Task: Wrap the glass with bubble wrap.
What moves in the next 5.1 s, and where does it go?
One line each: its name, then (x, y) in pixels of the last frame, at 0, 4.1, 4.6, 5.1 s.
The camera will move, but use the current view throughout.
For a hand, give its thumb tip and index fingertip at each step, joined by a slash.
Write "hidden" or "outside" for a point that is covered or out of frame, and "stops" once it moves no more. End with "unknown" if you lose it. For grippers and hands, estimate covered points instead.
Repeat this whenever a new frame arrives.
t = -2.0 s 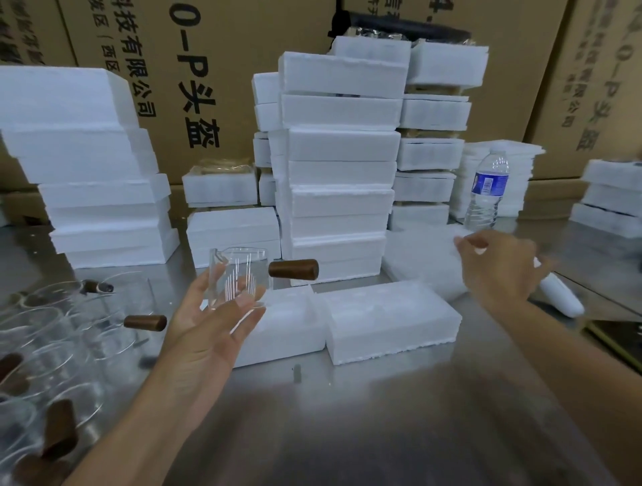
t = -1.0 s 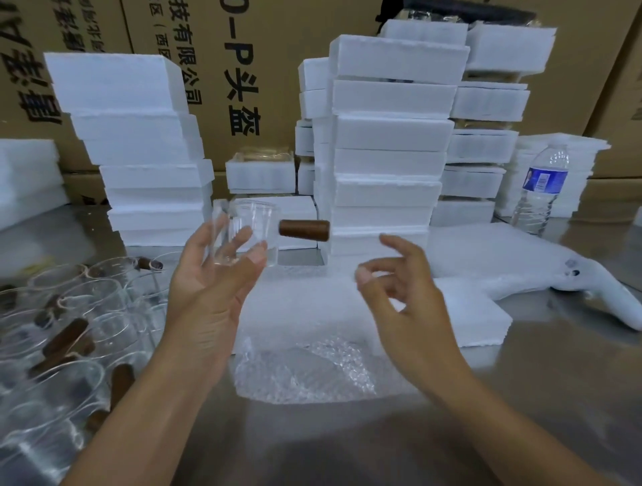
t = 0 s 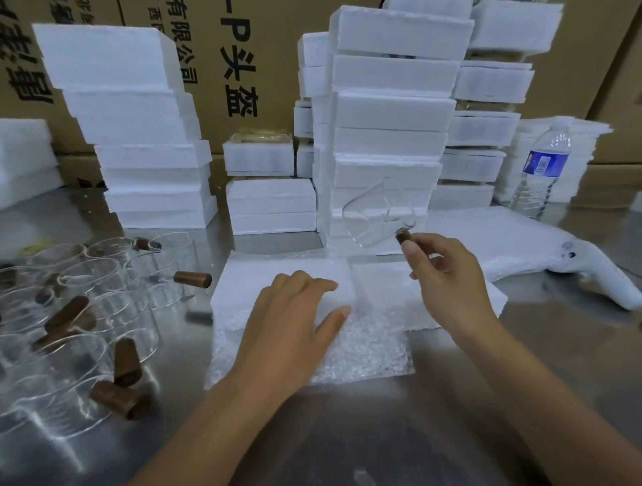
glass cup with wooden handle: (379, 215) (297, 260) (270, 243) (308, 258)
bubble wrap sheet: (321, 336) (356, 248) (312, 190) (357, 209)
left hand: (348, 299)/(340, 272) (279, 240)/(302, 230) (270, 251)/(277, 220) (341, 280)/(320, 237)
right hand: (402, 237)/(400, 238) (468, 210)/(463, 207) (380, 250)/(364, 246) (413, 235)/(399, 242)

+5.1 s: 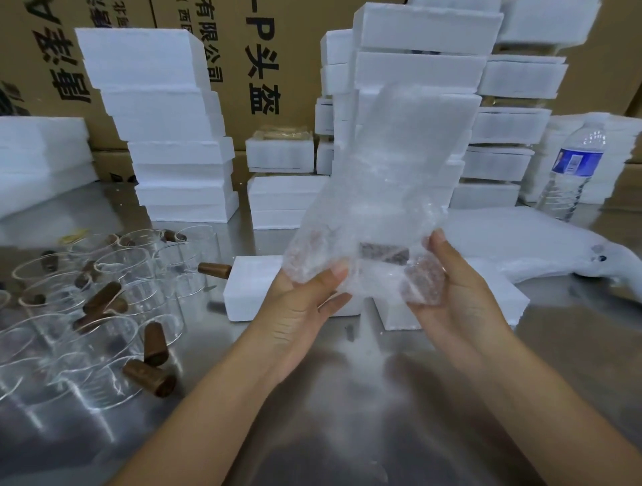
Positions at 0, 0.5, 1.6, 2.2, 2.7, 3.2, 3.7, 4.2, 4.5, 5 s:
glass cup with wooden handle: (326, 253) (356, 281) (355, 278) (357, 293) (350, 285) (358, 289) (372, 299) (346, 270) (347, 281) (334, 279)
bubble wrap sheet: (376, 205) (401, 247) (361, 254) (362, 280) (353, 280) (361, 287) (379, 299) (359, 270) (363, 281) (346, 277)
left hand: (359, 274)/(339, 232) (384, 307)/(358, 253) (390, 303)/(360, 256) (396, 312)/(384, 250) (390, 321)/(356, 242) (390, 319)/(371, 240) (388, 330)/(394, 258) (381, 292)/(344, 226) (370, 271)/(349, 237) (329, 263)/(331, 248)
right hand: (432, 232)/(417, 239) (415, 250)/(399, 247) (427, 244)/(411, 220) (384, 276)/(346, 294) (383, 266)/(362, 261) (371, 269)/(359, 307) (383, 307)/(369, 240) (407, 248)/(390, 232) (387, 257)/(384, 256) (385, 255)/(381, 261)

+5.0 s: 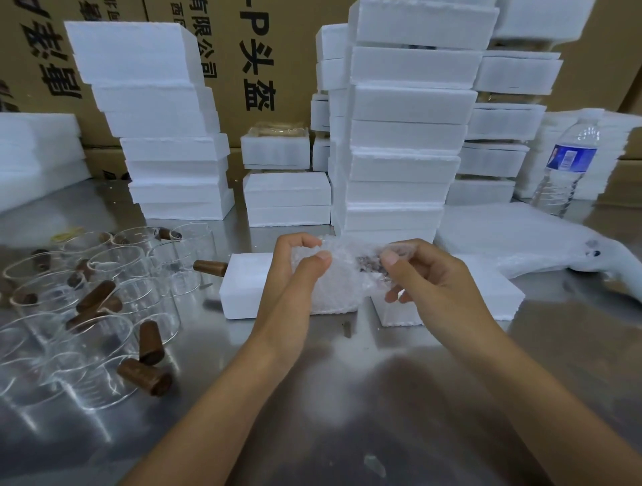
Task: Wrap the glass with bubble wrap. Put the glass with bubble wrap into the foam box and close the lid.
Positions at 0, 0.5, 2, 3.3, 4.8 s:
glass cup with wooden handle: (331, 276) (437, 246) (392, 273) (343, 272) hidden
bubble wrap sheet: (343, 274) (445, 246) (400, 274) (355, 274) hidden
white foam box lid: (256, 286) (256, 286) (289, 279) (239, 190) (384, 262)
left hand: (326, 260)/(328, 245) (423, 318)/(400, 257) (332, 295)/(330, 267) (210, 208)/(191, 192) (331, 264)/(316, 235)
right hand: (382, 251)/(378, 257) (496, 224)/(484, 219) (402, 271)/(408, 236) (449, 260)/(443, 264) (438, 246)/(427, 254)

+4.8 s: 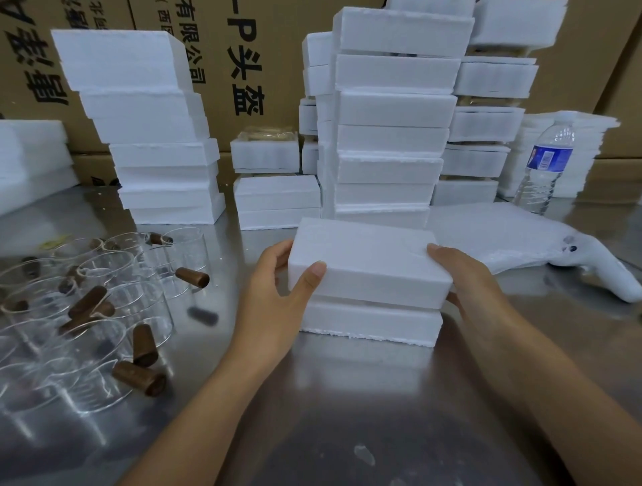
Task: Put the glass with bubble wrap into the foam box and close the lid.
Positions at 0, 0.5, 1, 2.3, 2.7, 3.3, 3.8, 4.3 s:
white foam box base: (369, 321) (369, 321) (369, 321) (361, 320) (362, 321) (359, 314) (350, 314) (350, 311)
white foam box lid: (369, 261) (366, 259) (365, 263) (367, 272) (371, 274) (366, 261) (359, 263) (354, 261)
left hand: (320, 264)/(305, 237) (319, 264)/(301, 220) (317, 256)/(313, 231) (307, 253)/(315, 247) (302, 253)/(301, 248) (312, 250)/(315, 255) (292, 250)/(290, 257) (285, 250)/(285, 258)
right hand: (422, 244)/(412, 253) (415, 249)/(399, 244) (421, 242)/(416, 245) (405, 261)/(402, 267) (404, 266)/(394, 272) (412, 255)/(396, 243) (410, 264)/(392, 257) (401, 244)/(394, 249)

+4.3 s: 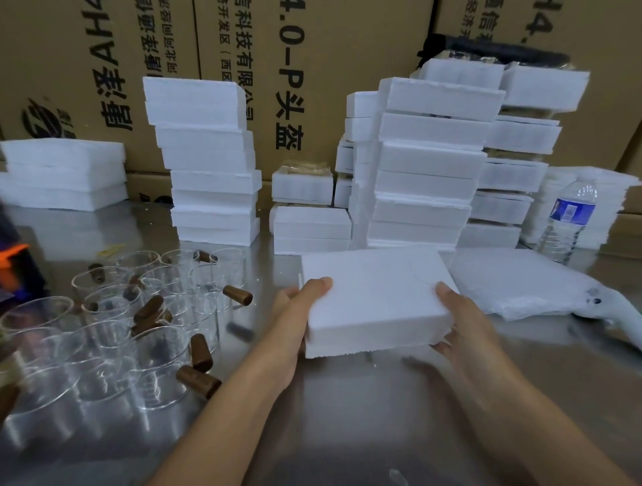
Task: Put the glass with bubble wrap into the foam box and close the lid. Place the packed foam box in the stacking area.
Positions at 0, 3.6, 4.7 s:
white foam box base: (379, 341) (305, 209) (305, 209)
white foam box lid: (377, 293) (243, 156) (243, 156)

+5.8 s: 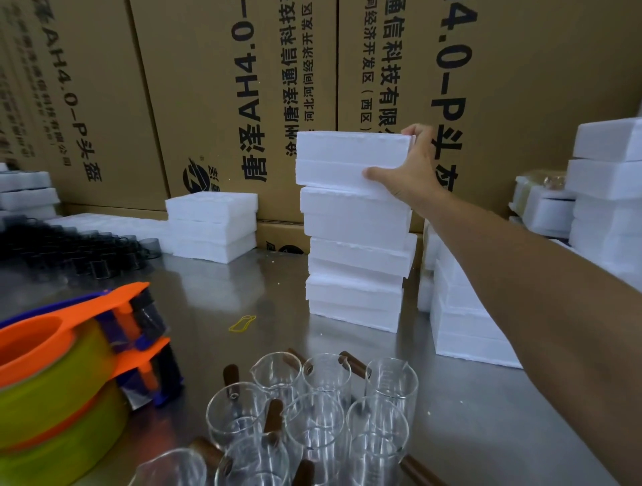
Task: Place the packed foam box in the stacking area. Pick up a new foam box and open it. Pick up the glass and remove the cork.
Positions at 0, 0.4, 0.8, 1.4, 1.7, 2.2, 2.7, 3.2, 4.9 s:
glass cup with wooden handle: (376, 438) (376, 438) (376, 438) (376, 438) (376, 438) (376, 438) (376, 438) (376, 438) (484, 364)

